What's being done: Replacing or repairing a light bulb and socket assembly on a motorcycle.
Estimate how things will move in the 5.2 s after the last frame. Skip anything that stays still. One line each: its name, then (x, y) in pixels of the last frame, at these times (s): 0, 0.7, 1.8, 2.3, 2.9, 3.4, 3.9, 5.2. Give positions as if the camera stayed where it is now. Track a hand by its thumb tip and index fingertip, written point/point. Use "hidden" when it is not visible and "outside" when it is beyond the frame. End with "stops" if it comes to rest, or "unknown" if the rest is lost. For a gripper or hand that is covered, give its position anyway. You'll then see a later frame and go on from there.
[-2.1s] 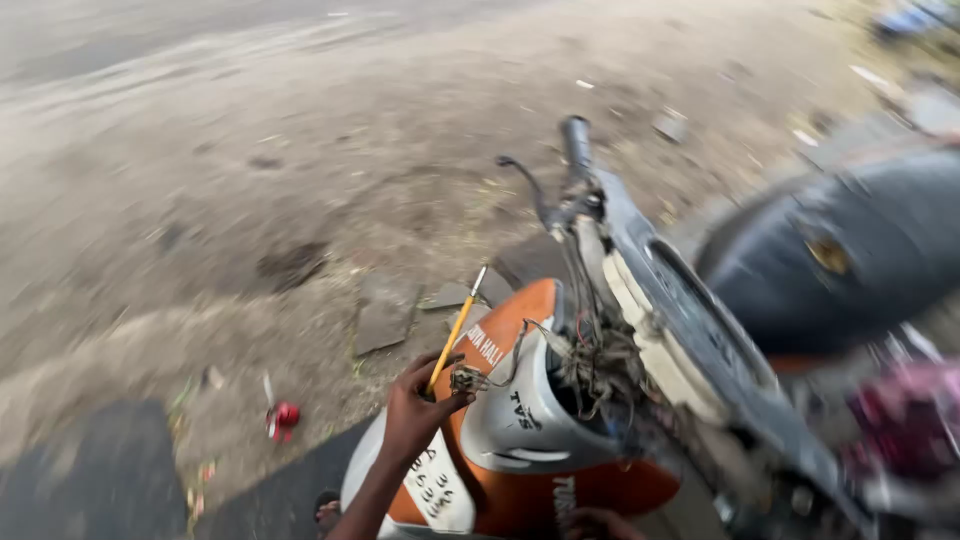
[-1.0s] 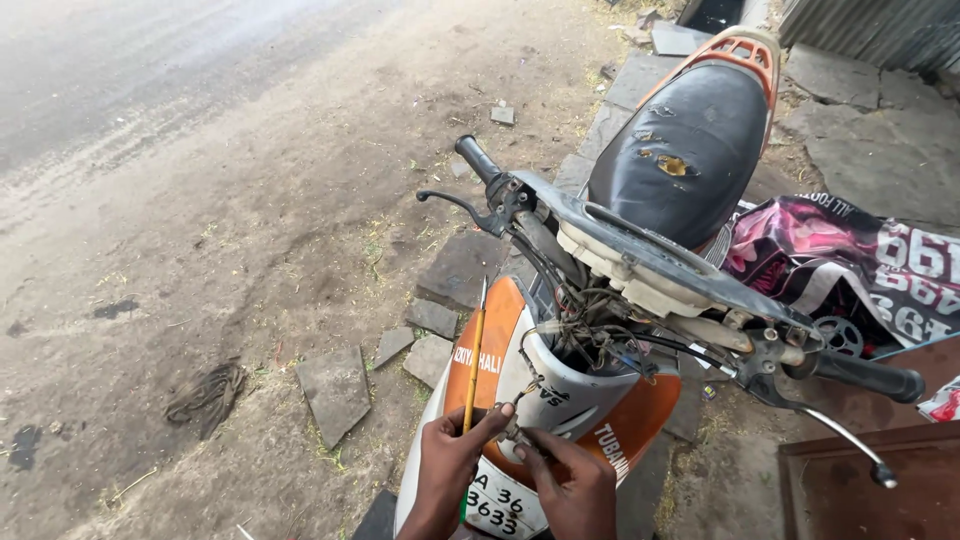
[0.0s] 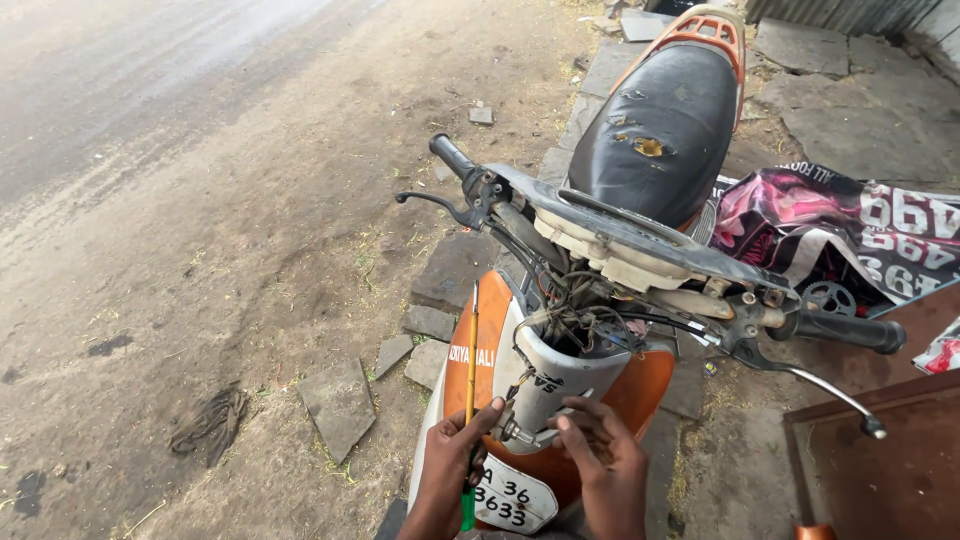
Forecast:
yellow-shafted screwdriver with green handle: (471, 382) (473, 372) (509, 371) (495, 365) (519, 375) (602, 373) (599, 365) (506, 366)
headlight bulb in beige wired socket: (510, 424) (523, 420) (538, 425) (539, 427) (554, 443) (597, 436) (604, 434) (564, 430)
left hand: (495, 405)/(489, 434) (519, 447)/(494, 422) (517, 423)/(516, 411) (517, 426)/(516, 411) (525, 437)/(532, 422) (579, 425)/(585, 402) (579, 415)/(588, 391) (525, 422)/(528, 404)
right hand: (566, 423)/(567, 403) (545, 412)/(509, 407) (565, 409)/(528, 410) (566, 407)/(532, 409) (573, 412)/(541, 417) (614, 409)/(564, 393) (624, 409)/(585, 401) (591, 399)/(569, 397)

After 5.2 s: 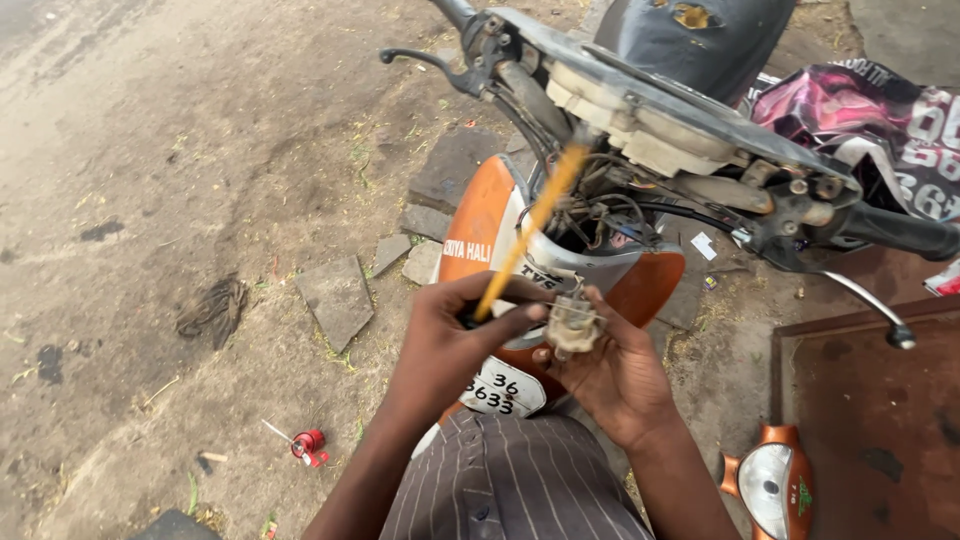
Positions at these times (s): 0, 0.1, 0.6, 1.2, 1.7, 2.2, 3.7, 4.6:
yellow-shafted screwdriver with green handle: (518, 252) (559, 262) (666, 260) (715, 295) (720, 315) (714, 321) (687, 221) (723, 178)
headlight bulb in beige wired socket: (573, 326) (584, 325) (626, 344) (648, 371) (647, 383) (648, 386) (698, 280) (700, 256)
left hand: (533, 311)/(537, 294) (550, 317)/(557, 293) (625, 318)/(637, 287) (681, 350)/(684, 307) (675, 361)/(682, 318) (660, 369)/(669, 329) (660, 271)/(686, 226) (682, 249)/(696, 211)
right hand: (604, 297)/(580, 294) (615, 301)/(591, 291) (634, 308)/(594, 301) (647, 323)/(609, 329) (646, 347)/(626, 374) (655, 324)/(614, 325) (741, 275)/(714, 252) (726, 264)/(724, 251)

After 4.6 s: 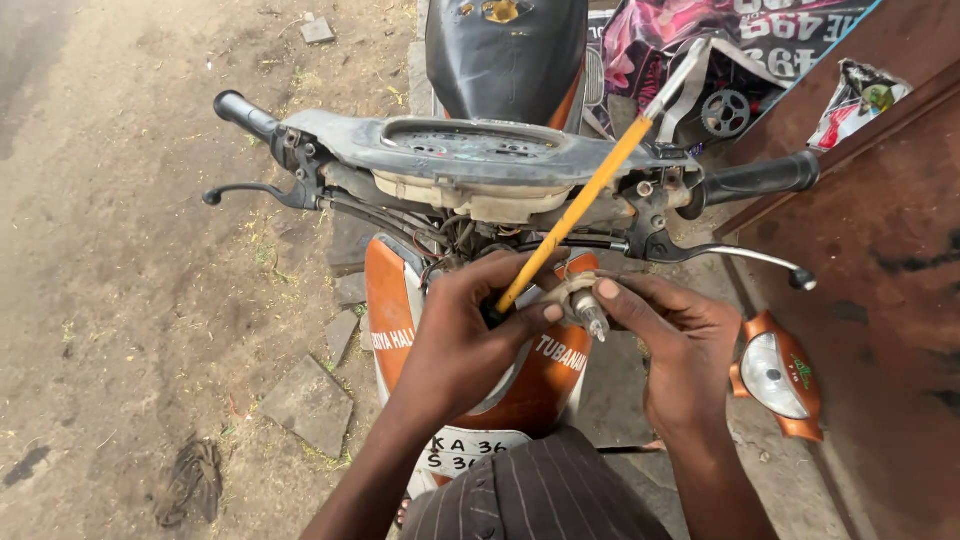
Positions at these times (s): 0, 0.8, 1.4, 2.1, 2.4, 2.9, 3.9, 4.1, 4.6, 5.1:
yellow-shafted screwdriver with green handle: (564, 225) (571, 232) (612, 256) (620, 246) (599, 233) (593, 286) (401, 230) (404, 227) (438, 240) (457, 229)
headlight bulb in beige wired socket: (582, 301) (578, 313) (580, 339) (579, 348) (584, 343) (587, 353) (520, 291) (538, 307) (576, 318) (589, 320)
left hand: (559, 312)/(556, 265) (542, 303)/(548, 276) (548, 330)/(546, 291) (542, 329)/(544, 305) (553, 323)/(553, 302) (558, 361)/(561, 333) (485, 294)/(481, 267) (500, 308)/(493, 275) (532, 340)/(511, 289) (533, 332)/(528, 306)
right hand: (610, 293)/(605, 277) (605, 306)/(595, 280) (603, 333)/(596, 309) (607, 328)/(594, 322) (615, 326)/(605, 317) (601, 368)/(613, 322) (528, 323)/(532, 250) (525, 340)/(535, 258) (561, 358)/(561, 292) (582, 362)/(568, 286)

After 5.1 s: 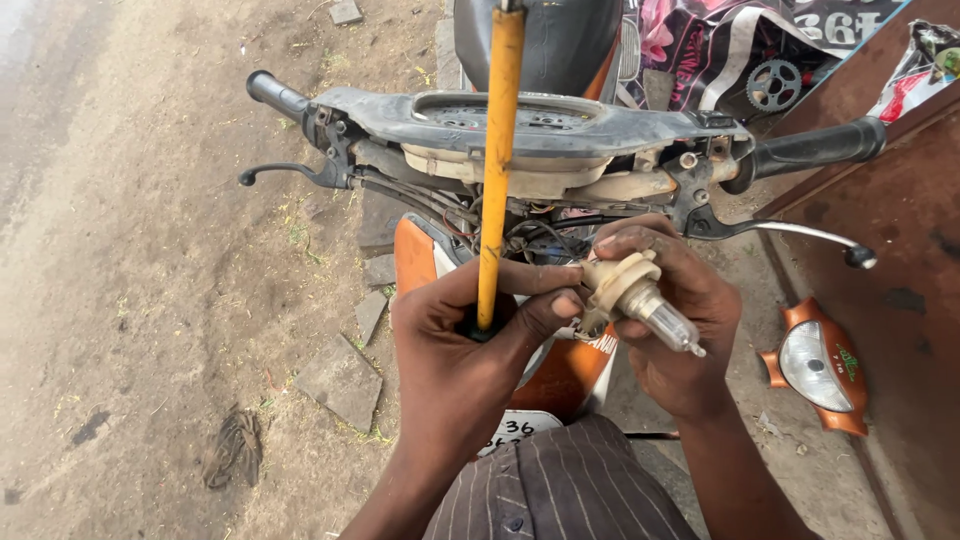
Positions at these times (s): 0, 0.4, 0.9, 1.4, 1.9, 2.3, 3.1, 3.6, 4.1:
yellow-shafted screwdriver with green handle: (495, 195) (421, 190) (424, 180) (414, 193) (426, 195) (433, 202) (457, 200) (479, 213) (513, 255)
headlight bulb in beige wired socket: (633, 291) (586, 285) (584, 270) (573, 283) (579, 295) (573, 302) (570, 304) (584, 297) (612, 333)
left hand: (573, 302)/(567, 276) (527, 278)/(525, 263) (533, 277)/(522, 265) (517, 279)/(518, 275) (525, 288)/(512, 291) (529, 298)/(515, 295) (523, 298)/(516, 299) (530, 298)/(525, 294) (558, 339)/(546, 302)
right hand: (625, 334)/(610, 257) (563, 321)/(581, 236) (570, 300)/(584, 214) (546, 324)/(565, 236) (548, 329)/(577, 249) (542, 337)/(571, 258) (542, 335)/(569, 258) (570, 332)/(575, 263) (602, 333)/(607, 281)

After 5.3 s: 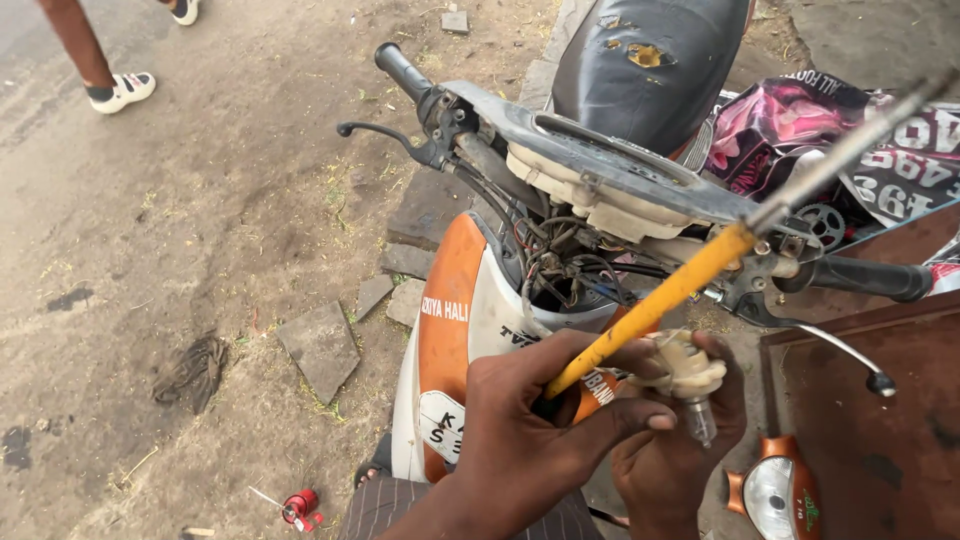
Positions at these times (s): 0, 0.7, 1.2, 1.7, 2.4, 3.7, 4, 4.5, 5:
yellow-shafted screwdriver with green handle: (638, 320) (652, 304) (612, 299) (604, 330) (544, 305) (533, 292) (541, 308) (518, 366) (495, 341)
headlight bulb in beige wired socket: (689, 375) (673, 362) (669, 357) (616, 356) (614, 360) (613, 361) (612, 375) (580, 380) (603, 368)
left hand: (664, 416)/(637, 353) (643, 384)/(622, 348) (609, 352)/(593, 343) (595, 379)/(588, 344) (581, 366)/(563, 360) (571, 361)/(562, 338) (578, 389)/(564, 348) (562, 429)/(543, 409) (537, 384)/(527, 345)
right hand: (674, 382)/(700, 344) (643, 376)/(682, 325) (652, 369)/(680, 324) (628, 359)/(627, 332) (595, 388)/(617, 331) (593, 381)/(614, 320) (602, 390)/(618, 335) (582, 390)/(598, 354) (597, 379)/(618, 341)

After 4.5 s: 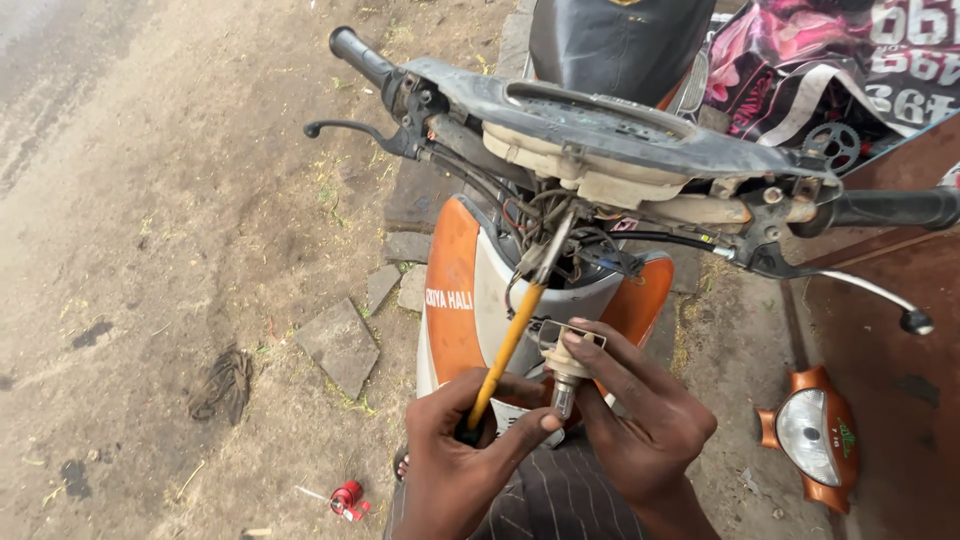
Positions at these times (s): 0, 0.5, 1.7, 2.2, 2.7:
yellow-shafted screwdriver with green handle: (504, 354) (477, 331) (535, 294) (467, 305) (494, 278)
headlight bulb in beige wired socket: (569, 361) (594, 343) (582, 336) (542, 342) (570, 305)
left hand: (555, 414)/(535, 395) (526, 370)/(511, 330) (550, 337)/(550, 330) (516, 348)/(510, 336) (537, 311)/(534, 304)
right hand: (573, 371)/(582, 334) (590, 355)/(607, 314) (572, 353)/(586, 304) (671, 278)/(671, 267) (690, 298)/(687, 291)

